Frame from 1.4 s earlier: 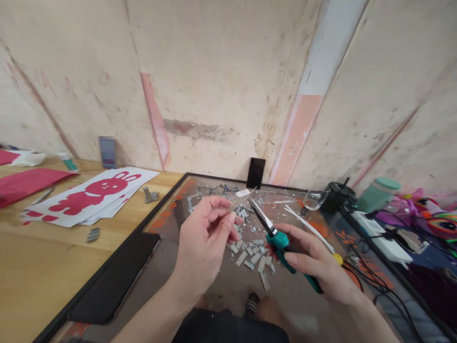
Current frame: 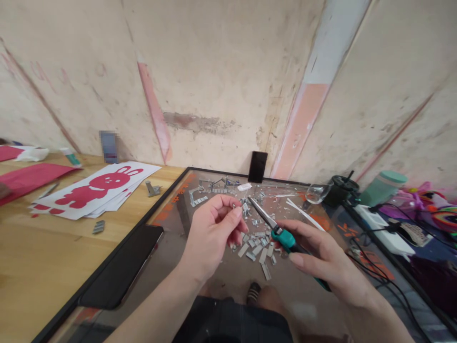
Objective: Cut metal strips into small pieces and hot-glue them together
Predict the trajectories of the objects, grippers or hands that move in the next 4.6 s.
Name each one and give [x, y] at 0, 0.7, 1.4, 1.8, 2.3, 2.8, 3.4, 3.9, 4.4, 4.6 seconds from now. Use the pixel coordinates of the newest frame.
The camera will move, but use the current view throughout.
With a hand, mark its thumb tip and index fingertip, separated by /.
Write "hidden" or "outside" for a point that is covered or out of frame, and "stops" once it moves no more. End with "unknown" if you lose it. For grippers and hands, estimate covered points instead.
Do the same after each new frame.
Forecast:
teal-handled needle-nose pliers: [283, 237] [282, 236] [281, 240] [278, 239] [279, 236] [280, 247] stops
small metal strip piece: [241, 208] [240, 214] [241, 210] [239, 208] [237, 203] [241, 208] [241, 217] [240, 220] [242, 216] [243, 215]
left hand: [243, 207]/[239, 210] [244, 217]/[245, 223] [243, 214]/[245, 221] [239, 213]/[240, 221] [237, 206]/[238, 209] [239, 213]/[238, 219] [239, 220]/[239, 228] [245, 224]/[237, 231] [242, 219]/[241, 228] [244, 219]/[241, 229]
right hand: [289, 253]/[273, 224] [280, 252]/[272, 222] [280, 258]/[269, 228] [278, 251]/[267, 224] [277, 249]/[269, 221] [292, 264]/[269, 233] [283, 268]/[268, 236] [281, 260]/[268, 233] [280, 267]/[266, 235] [279, 263]/[265, 232]

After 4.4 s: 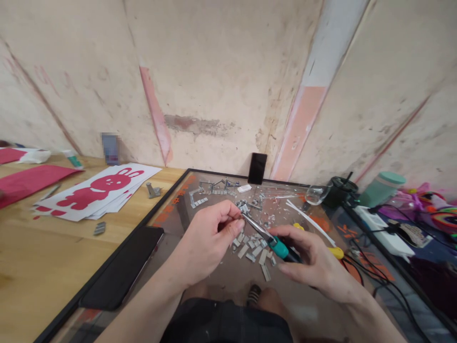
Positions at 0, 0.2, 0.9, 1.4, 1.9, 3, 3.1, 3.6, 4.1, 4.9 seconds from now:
teal-handled needle-nose pliers: [278, 247] [280, 246] [283, 247] [277, 240] [277, 238] [283, 238] [283, 237] [283, 238] [281, 238] [278, 251]
small metal strip piece: [241, 216] [242, 216] [246, 215] [243, 207] [243, 208] [246, 213] [246, 213] [248, 216] [247, 217] [246, 209]
left hand: [241, 220]/[240, 229] [243, 220]/[240, 229] [252, 217]/[247, 230] [247, 208]/[245, 215] [249, 211]/[244, 216] [246, 213]/[253, 221] [248, 213]/[254, 224] [248, 221]/[250, 226] [248, 221]/[247, 226] [247, 218]/[250, 217]
right hand: [279, 267]/[265, 235] [278, 263]/[265, 233] [280, 262]/[270, 234] [274, 251]/[264, 226] [276, 245]/[267, 222] [284, 246]/[274, 226] [285, 245]/[275, 226] [285, 247]/[271, 227] [282, 246]/[270, 227] [277, 258]/[267, 242]

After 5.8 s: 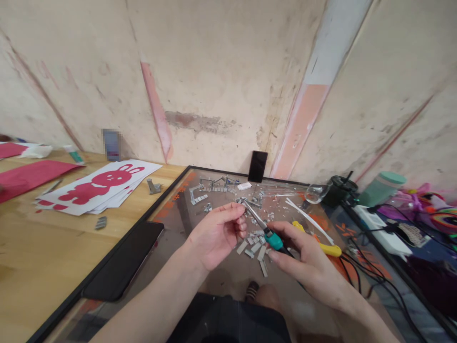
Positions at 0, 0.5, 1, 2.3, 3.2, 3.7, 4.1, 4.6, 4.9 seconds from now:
teal-handled needle-nose pliers: [274, 241] [275, 247] [274, 241] [278, 243] [278, 242] [280, 241] [281, 244] [285, 238] [285, 243]
small metal strip piece: [243, 203] [244, 205] [242, 201] [247, 206] [246, 206] [246, 206] [246, 211] [248, 211] [244, 206]
left hand: [248, 209]/[242, 215] [244, 212]/[247, 217] [245, 204]/[239, 211] [251, 210]/[245, 204] [243, 211]/[249, 213] [246, 210]/[247, 215] [255, 214]/[242, 225] [254, 214]/[246, 223] [250, 207]/[243, 217]
right hand: [271, 252]/[262, 231] [269, 251]/[262, 241] [268, 251]/[261, 232] [273, 248]/[265, 237] [274, 254]/[263, 236] [275, 254]/[265, 234] [279, 255]/[267, 233] [279, 249]/[270, 225] [280, 255]/[269, 231]

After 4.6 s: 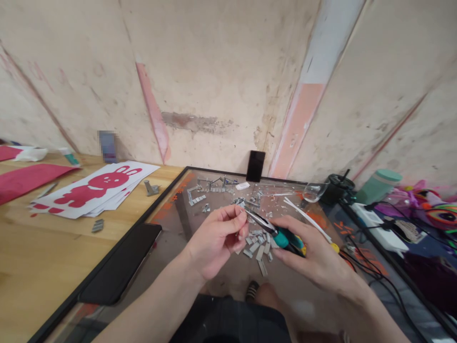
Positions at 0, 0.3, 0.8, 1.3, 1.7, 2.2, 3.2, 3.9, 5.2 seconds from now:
teal-handled needle-nose pliers: [281, 237] [282, 242] [287, 240] [287, 233] [284, 246] [280, 246] [291, 255] [279, 250] [286, 245]
small metal strip piece: [244, 212] [240, 206] [245, 212] [244, 215] [240, 208] [244, 212] [258, 232] [245, 211] [250, 215]
left hand: [250, 214]/[242, 223] [245, 207]/[240, 217] [248, 212]/[241, 222] [250, 215]/[238, 221] [236, 210]/[239, 215] [241, 216]/[248, 223] [267, 229]/[253, 240] [241, 214]/[248, 222] [246, 215]/[251, 223]
right hand: [276, 248]/[267, 225] [276, 255]/[266, 230] [286, 253]/[271, 230] [287, 238]/[274, 221] [279, 261]/[264, 241] [275, 263]/[260, 244] [291, 277]/[269, 259] [275, 266]/[258, 247] [283, 259]/[266, 243]

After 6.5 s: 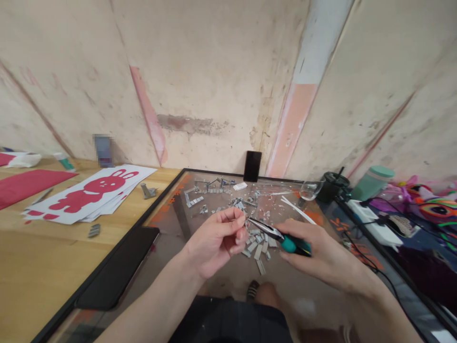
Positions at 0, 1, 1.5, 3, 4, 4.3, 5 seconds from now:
teal-handled needle-nose pliers: [286, 241] [283, 242] [285, 241] [246, 282] [251, 285] stops
small metal strip piece: [246, 218] [249, 218] [250, 217] [219, 195] [259, 226] stops
left hand: [251, 219]/[241, 225] [252, 222]/[249, 223] [255, 222]/[250, 224] [223, 194]/[221, 198] [260, 228]/[256, 226] [265, 233]/[258, 234] [266, 232]/[260, 221]
right hand: [283, 252]/[268, 234] [279, 252]/[260, 235] [282, 254]/[267, 244] [245, 304]/[242, 282] [261, 222]/[263, 236] [261, 225]/[262, 235] [263, 221]/[267, 235]

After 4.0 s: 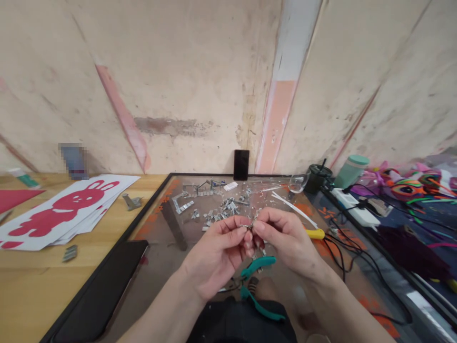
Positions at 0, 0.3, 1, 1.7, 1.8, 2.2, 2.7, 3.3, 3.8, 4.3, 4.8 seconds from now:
small metal strip piece: [251, 228] [250, 231] [252, 228] [250, 223] [250, 224] [245, 221] [246, 219] [248, 222] [252, 225] [252, 227] [249, 224]
left hand: [252, 229]/[248, 228] [258, 234]/[250, 236] [258, 233]/[251, 222] [252, 225]/[250, 227] [252, 223]/[253, 225] [248, 221]/[248, 225] [248, 221]/[247, 221] [251, 224]/[249, 226] [256, 225]/[254, 229] [256, 232]/[251, 225] [251, 225]/[245, 221]
right hand: [253, 224]/[256, 237] [253, 226]/[255, 236] [254, 222]/[260, 235] [253, 219]/[255, 234] [254, 216]/[257, 229] [250, 218]/[251, 228] [251, 213]/[255, 233] [248, 223]/[246, 214] [252, 223]/[257, 226] [251, 224]/[257, 224] [251, 223]/[254, 227]

